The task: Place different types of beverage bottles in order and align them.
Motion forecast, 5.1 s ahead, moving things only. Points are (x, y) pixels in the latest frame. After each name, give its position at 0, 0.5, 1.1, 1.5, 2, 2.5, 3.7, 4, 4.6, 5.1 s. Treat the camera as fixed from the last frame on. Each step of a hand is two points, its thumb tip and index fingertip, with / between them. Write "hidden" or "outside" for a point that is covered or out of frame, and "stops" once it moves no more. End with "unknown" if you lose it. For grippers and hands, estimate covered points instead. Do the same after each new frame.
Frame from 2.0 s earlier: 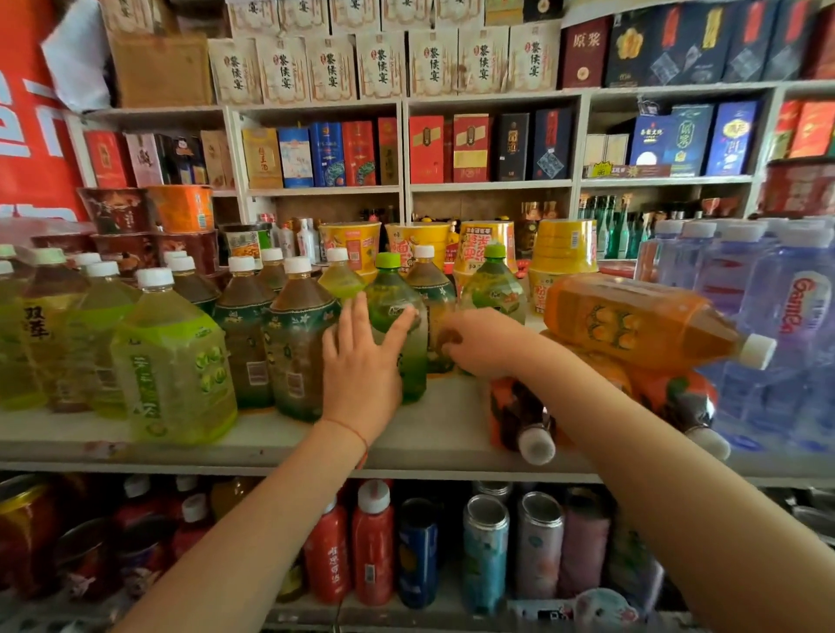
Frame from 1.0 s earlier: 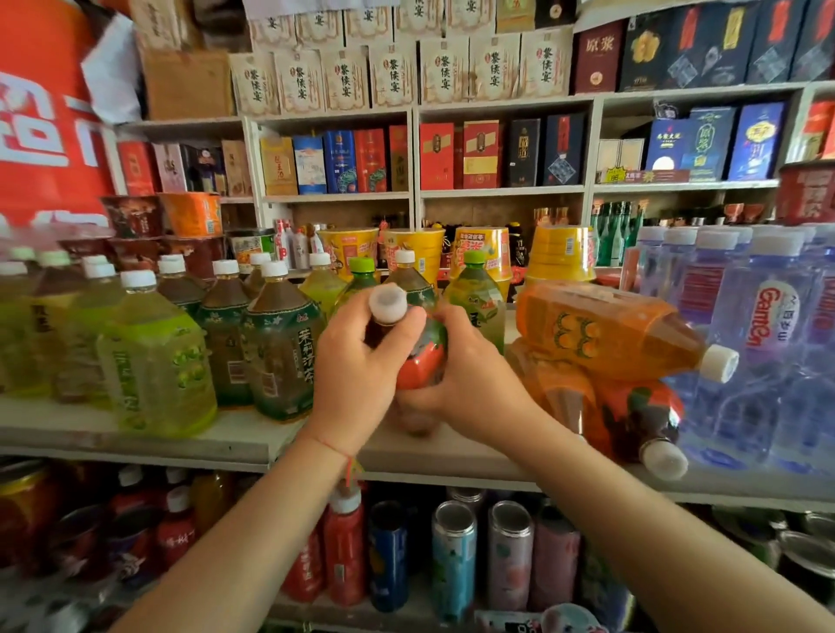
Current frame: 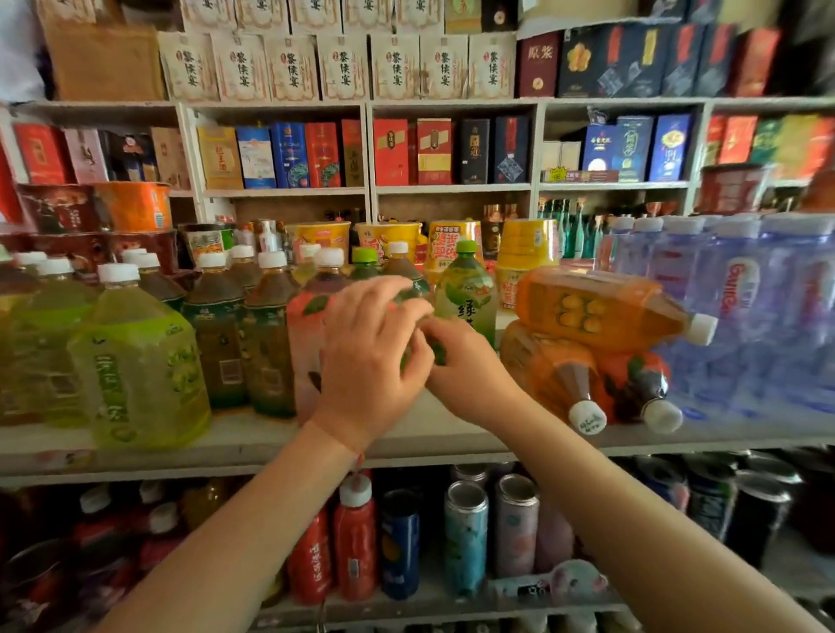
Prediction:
red passion fruit tea bottle: (326, 346) (326, 346) (326, 346) (326, 346) (326, 346) (326, 346) (326, 346) (326, 346) (326, 346) (360, 351)
orange drink bottle: (607, 309) (599, 306) (594, 305) (510, 330) (462, 329) (459, 323) (453, 316) stops
orange drink bottle: (551, 373) (551, 373) (551, 373) (551, 373) (551, 373) (560, 371) (524, 335) (522, 328) stops
left hand: (414, 325)/(420, 303) (616, 352)/(598, 277) (610, 313)/(596, 266) (547, 332)/(501, 261) (491, 322)/(429, 275) (470, 331)/(441, 277) (542, 341)/(500, 290) (502, 344)/(487, 323) (368, 324)/(333, 278) (373, 355)/(316, 314)
right hand: (411, 359)/(402, 344) (593, 313)/(639, 266) (607, 303)/(604, 270) (503, 272)/(515, 273) (491, 323)/(490, 284) (540, 427)/(521, 360) (492, 277)/(501, 277) (510, 272)/(527, 274) (415, 299)/(411, 275) (340, 313)/(379, 263)

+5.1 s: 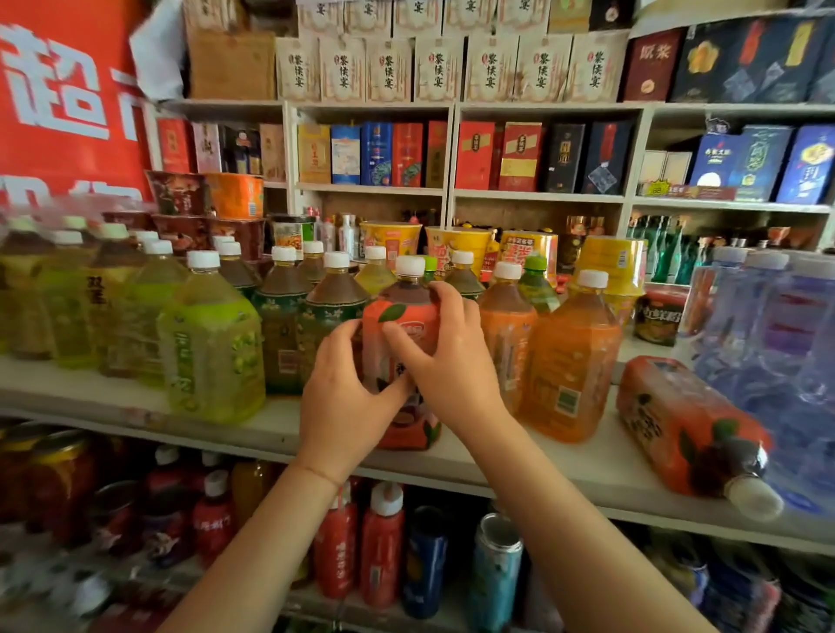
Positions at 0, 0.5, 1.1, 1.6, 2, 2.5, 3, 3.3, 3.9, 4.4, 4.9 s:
red passion fruit tea bottle: (404, 359) (437, 361) (437, 361) (437, 361) (437, 361) (437, 361) (456, 355) (521, 360) (702, 376) (710, 384) (707, 382)
orange drink bottle: (574, 360) (574, 360) (574, 360) (597, 372) (579, 359) (584, 350) (584, 350) (584, 350) (580, 360) (587, 360) (599, 373)
red passion fruit tea bottle: (691, 431) (691, 431) (709, 390) (675, 355) (649, 344) (674, 328) stops
left hand: (416, 367)/(366, 317) (652, 443)/(609, 346) (747, 388)/(708, 339) (673, 289)/(641, 274) (608, 359)/(601, 303) (513, 347)/(506, 297) (417, 358)/(429, 375) (466, 355)/(475, 387) (613, 365)/(592, 295) (621, 359)/(620, 295) (611, 333)/(606, 298)
right hand: (388, 320)/(435, 273) (626, 347)/(606, 339) (747, 409)/(733, 352) (648, 346)/(715, 311) (622, 333)/(695, 297) (549, 334)/(543, 334) (414, 373)/(515, 318) (471, 381)/(596, 321) (647, 383)/(779, 325) (647, 402)/(803, 331) (631, 377)/(659, 329)

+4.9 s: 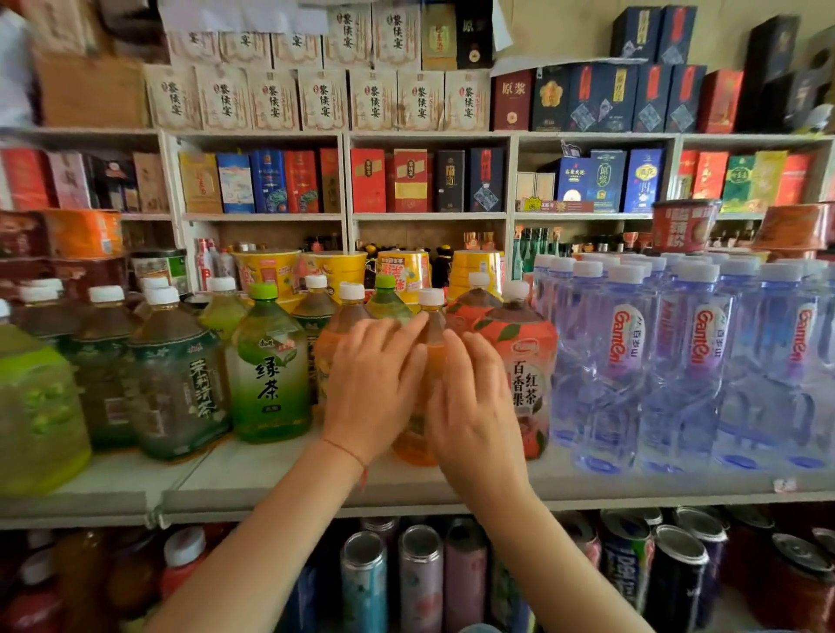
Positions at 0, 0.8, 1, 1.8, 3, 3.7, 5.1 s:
orange drink bottle: (344, 352) (355, 388) (363, 390) (429, 382) (394, 394) (421, 393) (431, 382)
orange drink bottle: (428, 378) (423, 360) (424, 354) (429, 322) stops
green tea bottle with green cap: (269, 365) (269, 365) (269, 365) (269, 365) (290, 376) (318, 376) (336, 378)
dark green jasmine tea bottle: (314, 320) (314, 320) (314, 320) (314, 320) (314, 320) (314, 320) (311, 345)
left hand: (421, 341)/(421, 309) (377, 379)/(330, 315) (383, 385)/(338, 343) (408, 410)/(426, 396) (184, 395)/(199, 381) (331, 365)/(298, 327) (330, 321)/(336, 297)
right hand: (443, 379)/(459, 332) (405, 392)/(454, 315) (428, 386)/(445, 321) (406, 381)/(423, 333) (248, 383)/(326, 313) (414, 310)/(435, 290) (310, 321)/(326, 309)

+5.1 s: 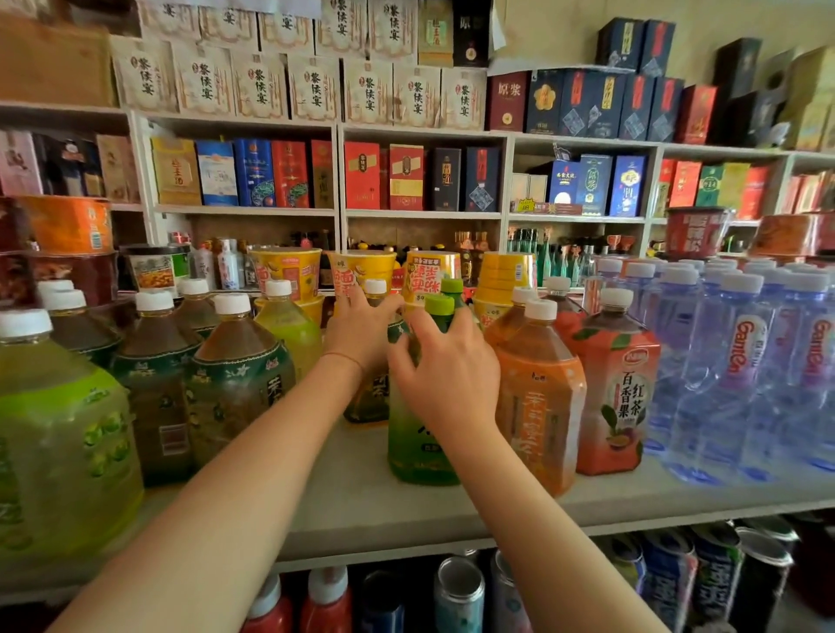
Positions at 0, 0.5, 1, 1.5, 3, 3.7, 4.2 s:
green tea bottle with green cap: (431, 394) (431, 397) (425, 396) (420, 397) (403, 393) (400, 392) (446, 406)
green tea bottle with green cap: (453, 298) (453, 298) (453, 298) hidden (444, 362) (450, 374) (450, 331)
dark green jasmine tea bottle: (372, 355) (366, 364) (340, 390) (332, 409) (324, 407) stops
left hand: (396, 329)/(398, 303) (398, 328)/(389, 306) (387, 330)/(371, 342) (375, 322)/(351, 360) (399, 313)/(412, 291) (403, 300)/(392, 294) (463, 320)/(437, 308)
right hand: (406, 332)/(415, 318) (406, 333)/(415, 323) (405, 328)/(414, 320) (403, 310)/(423, 266) (436, 303)/(460, 282) (420, 288)/(458, 287) (500, 320)/(492, 306)

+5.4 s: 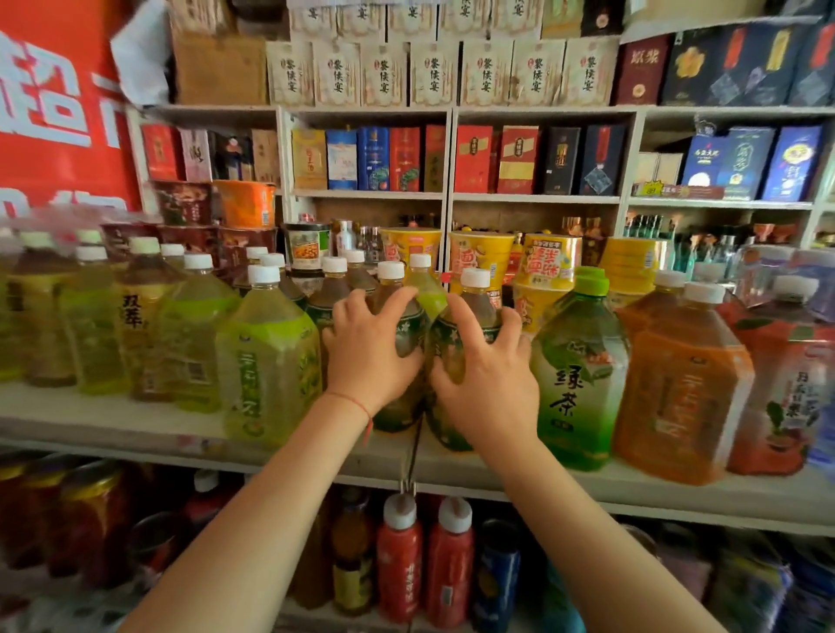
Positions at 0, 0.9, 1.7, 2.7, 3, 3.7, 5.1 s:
dark green jasmine tea bottle: (467, 365) (469, 361) (485, 334) (475, 318) stops
dark green jasmine tea bottle: (391, 350) (376, 361) (422, 358) (498, 364) stops
light green plum tea bottle: (269, 362) (269, 362) (269, 362) (274, 359) (270, 357) (273, 354) (105, 339)
light green plum tea bottle: (424, 294) (424, 294) (424, 294) (412, 324) (410, 326) (380, 356) (167, 350)
left hand: (421, 342)/(411, 285) (396, 347)/(365, 283) (440, 360)/(385, 297) (317, 322)/(256, 257) (308, 323)/(255, 260) (301, 345)/(237, 289) (128, 325)/(65, 283)
right hand: (437, 358)/(455, 292) (437, 311)/(470, 276) (445, 287)/(460, 261) (378, 309)/(441, 269) (371, 315)/(438, 269) (335, 337)/(410, 289) (152, 269)/(156, 306)

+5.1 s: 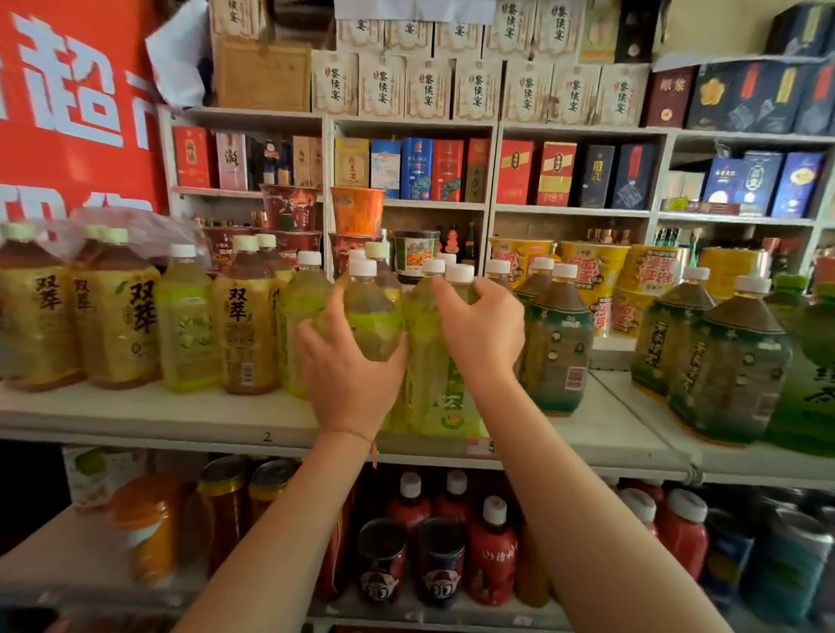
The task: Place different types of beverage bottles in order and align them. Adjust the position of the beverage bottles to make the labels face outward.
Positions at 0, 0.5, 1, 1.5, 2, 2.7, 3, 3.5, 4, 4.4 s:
dark green jasmine tea bottle: (558, 342) (558, 342) (588, 344) (613, 333) (621, 320) stops
dark green jasmine tea bottle: (498, 294) (498, 294) (509, 328) (537, 333) (645, 355) (659, 352) stops
dark green jasmine tea bottle: (473, 294) (473, 294) (473, 294) (473, 294) (473, 294) (473, 294) (459, 312) (460, 314) (502, 329) (558, 350)
left hand: (407, 331)/(338, 289) (434, 313)/(405, 276) (534, 333)/(517, 273) (548, 331)/(540, 260) (652, 370)/(607, 312) (475, 305)/(463, 289) (466, 296)/(466, 300) (465, 293)/(459, 304) (463, 288)/(456, 304) (558, 320)/(516, 294)
right hand: (443, 275)/(460, 312) (536, 301)/(558, 270) (556, 346)/(624, 293) (592, 337)/(652, 291) (610, 302)/(642, 283) (481, 319)/(492, 291) (444, 324)/(469, 289) (448, 327)/(469, 297) (469, 334)/(514, 306) (533, 351)/(565, 301)

